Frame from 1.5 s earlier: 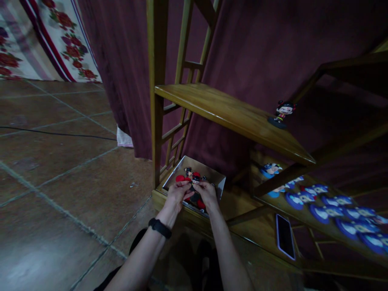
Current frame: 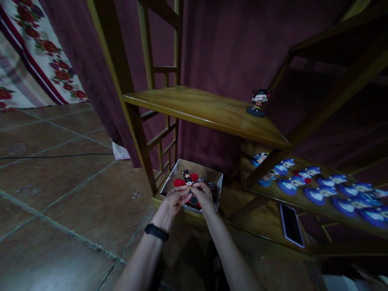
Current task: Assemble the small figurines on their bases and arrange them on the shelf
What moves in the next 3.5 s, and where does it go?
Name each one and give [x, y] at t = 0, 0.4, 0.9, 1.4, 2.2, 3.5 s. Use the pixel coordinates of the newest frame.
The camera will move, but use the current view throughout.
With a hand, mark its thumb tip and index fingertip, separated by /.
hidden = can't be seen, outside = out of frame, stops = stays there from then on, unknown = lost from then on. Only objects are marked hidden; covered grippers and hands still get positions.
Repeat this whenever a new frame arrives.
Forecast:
left hand: [189, 191]/[188, 187] [190, 189]/[189, 185] [194, 190]/[190, 186] [194, 188]/[188, 183] [190, 187]/[189, 184] [195, 188]/[195, 182]
right hand: [192, 188]/[193, 186] [198, 184]/[196, 181] [194, 187]/[195, 177] [194, 187]/[194, 180] [196, 186]/[196, 181] [201, 189]/[199, 185]

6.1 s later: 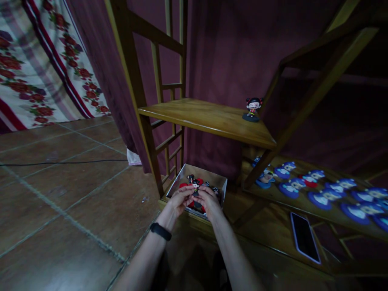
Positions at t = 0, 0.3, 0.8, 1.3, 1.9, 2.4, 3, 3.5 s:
black-haired doll figurine on dark base: [196, 188] [197, 187] [198, 185] [199, 185] [197, 184] [196, 191] [195, 213] [197, 206]
left hand: [195, 191]/[194, 187] [196, 191]/[195, 187] [198, 189]/[195, 186] [200, 193]/[197, 183] [196, 190]/[196, 184] [199, 198]/[195, 193] [199, 224]/[192, 215] [204, 218]/[199, 208]
right hand: [199, 190]/[199, 189] [199, 191]/[200, 189] [200, 189]/[201, 184] [201, 187]/[201, 181] [202, 188]/[200, 186] [200, 197]/[200, 195] [238, 258]/[230, 254] [246, 286]/[234, 278]

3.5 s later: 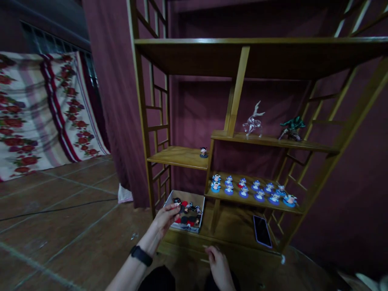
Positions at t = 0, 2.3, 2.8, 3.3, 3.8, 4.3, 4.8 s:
black-haired doll figurine on dark base: [178, 204] [163, 200] [158, 196] [152, 187] [161, 186] [169, 185] [173, 183]
left hand: [181, 209]/[179, 205] [160, 209]/[162, 204] [156, 203]/[157, 199] [156, 197]/[151, 190] [157, 197]/[159, 190] [169, 199]/[167, 189] [168, 194]/[168, 189]

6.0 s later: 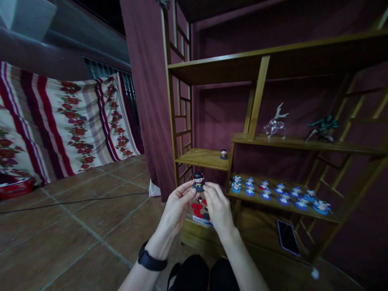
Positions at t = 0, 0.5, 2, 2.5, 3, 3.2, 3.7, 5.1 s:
black-haired doll figurine on dark base: [198, 182] [197, 193] [198, 187] [200, 185] [195, 182] [188, 181] [184, 179] [202, 177]
left hand: [195, 191]/[195, 182] [193, 197]/[194, 187] [196, 196]/[197, 187] [198, 193]/[197, 186] [192, 192]/[193, 187] [184, 194]/[188, 188] [182, 195]/[183, 188] [203, 187]/[198, 179]
right hand: [208, 195]/[201, 187] [205, 191]/[201, 190] [203, 193]/[203, 190] [204, 194]/[202, 190] [201, 191]/[198, 186] [195, 191]/[191, 188] [191, 191]/[187, 187] [209, 187]/[206, 181]

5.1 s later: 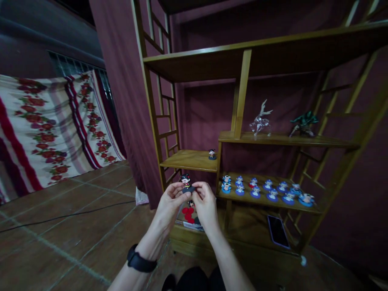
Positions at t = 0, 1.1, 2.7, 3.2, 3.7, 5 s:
black-haired doll figurine on dark base: [187, 184] [197, 167] [209, 161] stops
left hand: [189, 195]/[183, 185] [202, 175]/[195, 166] [213, 166]/[206, 158] [213, 166]/[206, 155] stops
right hand: [195, 194]/[192, 187] [217, 252]/[209, 245] unknown

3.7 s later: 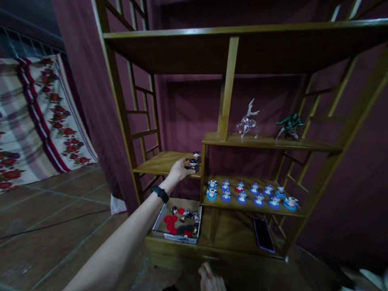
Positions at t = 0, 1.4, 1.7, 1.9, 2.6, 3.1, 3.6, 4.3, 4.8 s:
dark round figurine base: hidden hidden hidden hidden [182, 230] [182, 230] [182, 230] [182, 222] [183, 216]
left hand: [196, 173]/[190, 160] [195, 173]/[190, 158] [176, 165]/[173, 158] [166, 190]/[166, 186] [167, 218]/[165, 215] [156, 216]/[155, 212] [154, 215]/[153, 211] [155, 214]/[154, 210] [170, 217]/[170, 213]

